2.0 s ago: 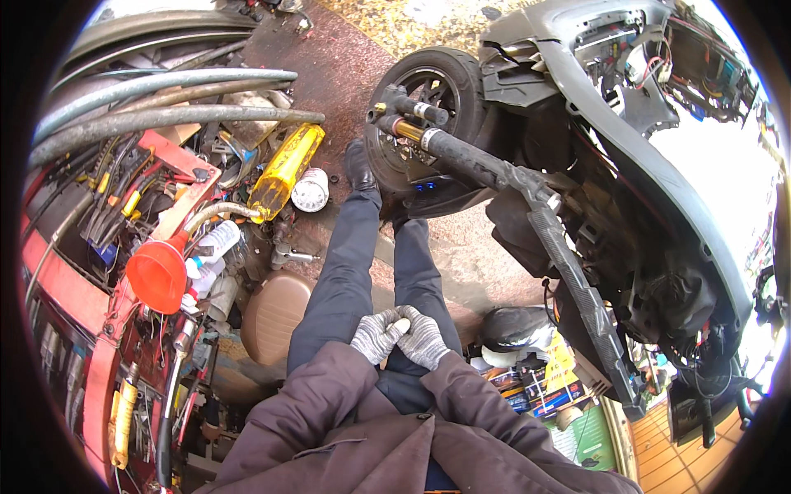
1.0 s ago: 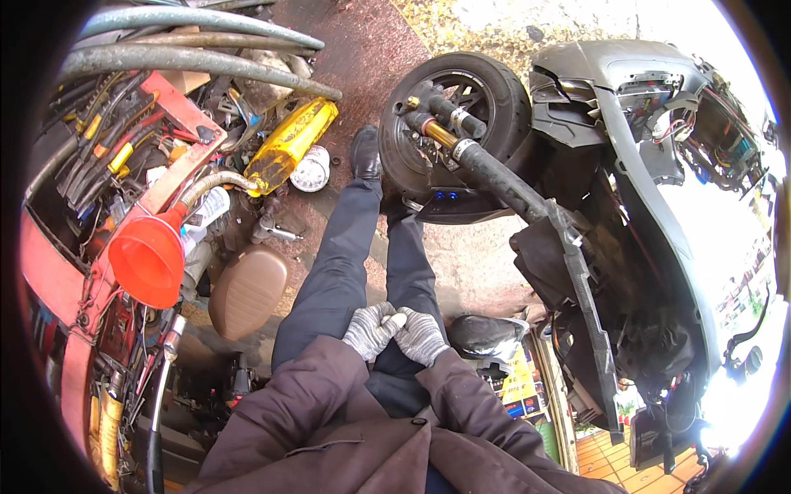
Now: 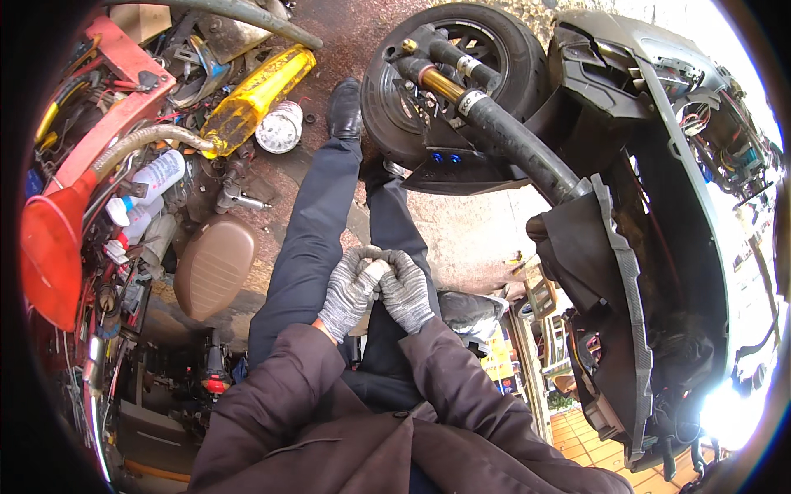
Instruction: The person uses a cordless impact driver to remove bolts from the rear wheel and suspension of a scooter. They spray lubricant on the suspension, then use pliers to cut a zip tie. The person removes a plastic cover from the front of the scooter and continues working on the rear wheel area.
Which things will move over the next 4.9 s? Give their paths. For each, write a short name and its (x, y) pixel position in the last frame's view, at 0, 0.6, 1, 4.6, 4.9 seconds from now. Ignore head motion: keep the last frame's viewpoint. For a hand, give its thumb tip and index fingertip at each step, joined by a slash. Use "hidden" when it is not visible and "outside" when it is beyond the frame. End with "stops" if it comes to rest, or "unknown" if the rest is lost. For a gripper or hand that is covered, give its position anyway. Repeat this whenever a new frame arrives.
left hand: (380, 265)/(381, 256) (379, 259)/(385, 253) (377, 258)/(384, 254) (604, 180)/(572, 165) (527, 191)/(518, 177)
right hand: (377, 266)/(375, 259) (403, 259)/(393, 264) (402, 257)/(389, 265) unknown

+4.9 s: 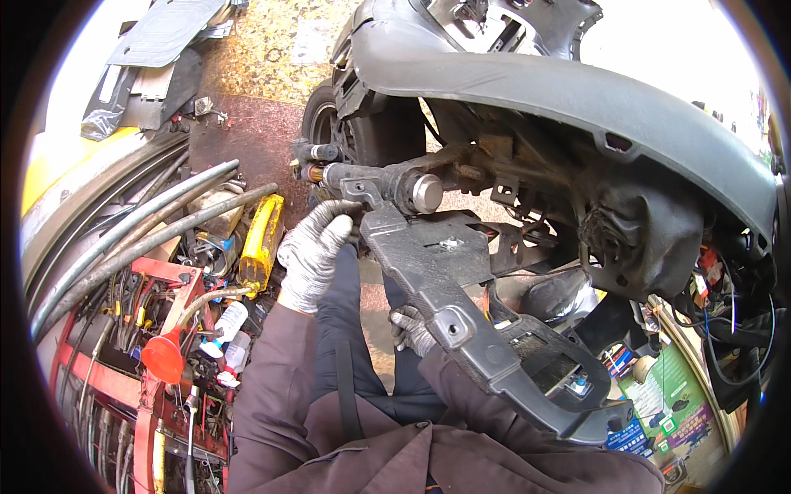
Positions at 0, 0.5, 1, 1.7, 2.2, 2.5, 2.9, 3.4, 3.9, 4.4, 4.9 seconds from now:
left hand: (346, 219)/(354, 208) (369, 283)/(373, 275) (344, 225)/(349, 211) (399, 162)/(385, 161) (392, 295)/(392, 288) (399, 296)/(407, 297) (389, 292)/(396, 287) (390, 290)/(393, 280) stops

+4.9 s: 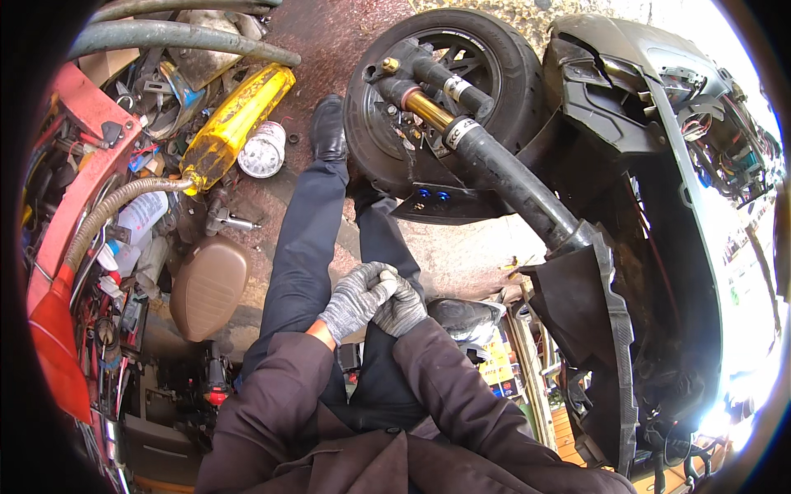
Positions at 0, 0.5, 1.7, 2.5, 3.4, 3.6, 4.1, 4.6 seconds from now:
left hand: (390, 284)/(393, 274) (391, 283)/(393, 274) (392, 282)/(394, 273) (360, 267)/(365, 259) (483, 406)/(485, 389) (526, 444)/(531, 423) (620, 458)/(640, 412) (626, 458)/(649, 410)
right hand: (388, 276)/(378, 274) (389, 275)/(377, 272) (388, 275)/(380, 272) (424, 305)/(412, 309) (655, 460)/(660, 444) (686, 453)/(697, 431) (680, 462)/(703, 437) (663, 470)/(694, 449)

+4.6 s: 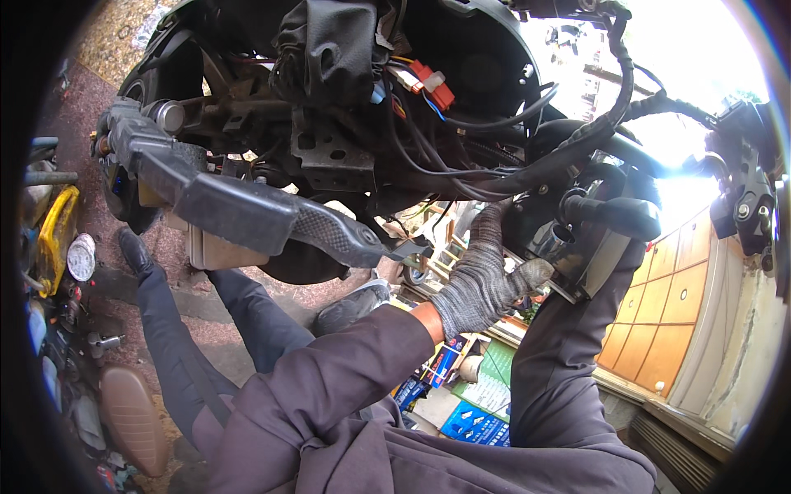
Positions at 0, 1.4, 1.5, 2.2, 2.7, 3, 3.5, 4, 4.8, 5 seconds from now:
left hand: (548, 274)/(507, 196) (551, 241)/(522, 185) (550, 240)/(522, 187) (522, 295)/(509, 219) (460, 320)/(444, 265) (344, 339)/(331, 295) (215, 370)/(203, 337) (188, 418)/(168, 393) (213, 461)/(191, 443) (222, 452)/(196, 433)
right hand: (625, 218)/(634, 145) (604, 221)/(632, 130) (605, 221)/(633, 131) (620, 203)/(632, 117) (652, 174)/(643, 117) (644, 176)/(627, 133) (599, 211)/(591, 178) (538, 242)/(544, 208) (302, 306)/(299, 297) (313, 302)/(310, 296)

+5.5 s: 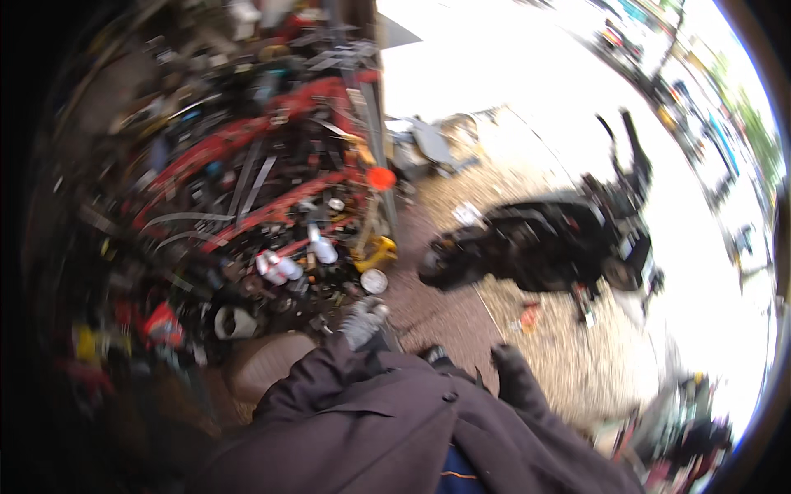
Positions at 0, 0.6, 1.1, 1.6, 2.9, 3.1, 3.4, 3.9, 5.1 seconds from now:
short metal socket: hidden hidden hidden hidden (210, 230) (203, 223) hidden hidden (539, 414)
left hand: (384, 309)/(385, 306) (380, 304)/(382, 302) (335, 318)/(335, 319) (274, 277)/(275, 279) (271, 376)/(276, 380) (280, 391)/(286, 395) (279, 390)/(284, 392) (260, 351)/(264, 351) (546, 406)/(538, 411)
right hand: (491, 346)/(492, 350) (463, 392)/(464, 394) (476, 350)/(479, 350) (441, 335)/(446, 336) (216, 235)/(213, 232) (200, 233)/(203, 229) (204, 240)/(206, 235) (248, 248)/(248, 238) (534, 420)/(535, 413)

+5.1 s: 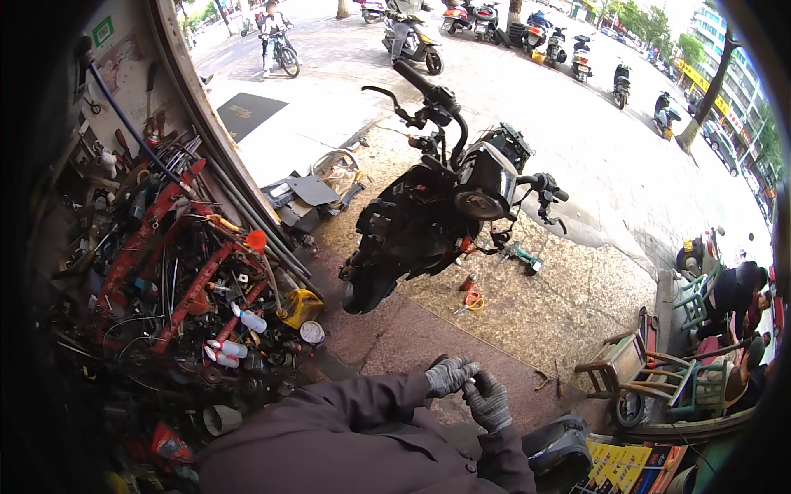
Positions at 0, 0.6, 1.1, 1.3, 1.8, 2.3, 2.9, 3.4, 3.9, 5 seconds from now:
short metal socket: (471, 377) (592, 310) (642, 270) (645, 260) (652, 239) (631, 168) (602, 136) (563, 115) (538, 95) (482, 76)
left hand: (478, 366)/(477, 374) (602, 317)/(596, 318) (613, 265)/(609, 267) (618, 250)/(615, 252) (627, 206)/(624, 207) (606, 169)/(606, 169) (567, 124)/(566, 125) (532, 133)/(531, 135) (501, 137)/(500, 139) (466, 116)/(468, 117)
right hand: (466, 385)/(467, 377) (608, 317)/(596, 320) (650, 269)/(642, 271) (652, 258)/(645, 260) (655, 236)/(651, 240) (633, 165)/(630, 169) (601, 132)/(600, 137) (562, 111)/(561, 116) (538, 91)/(538, 96) (481, 74)/(482, 77)

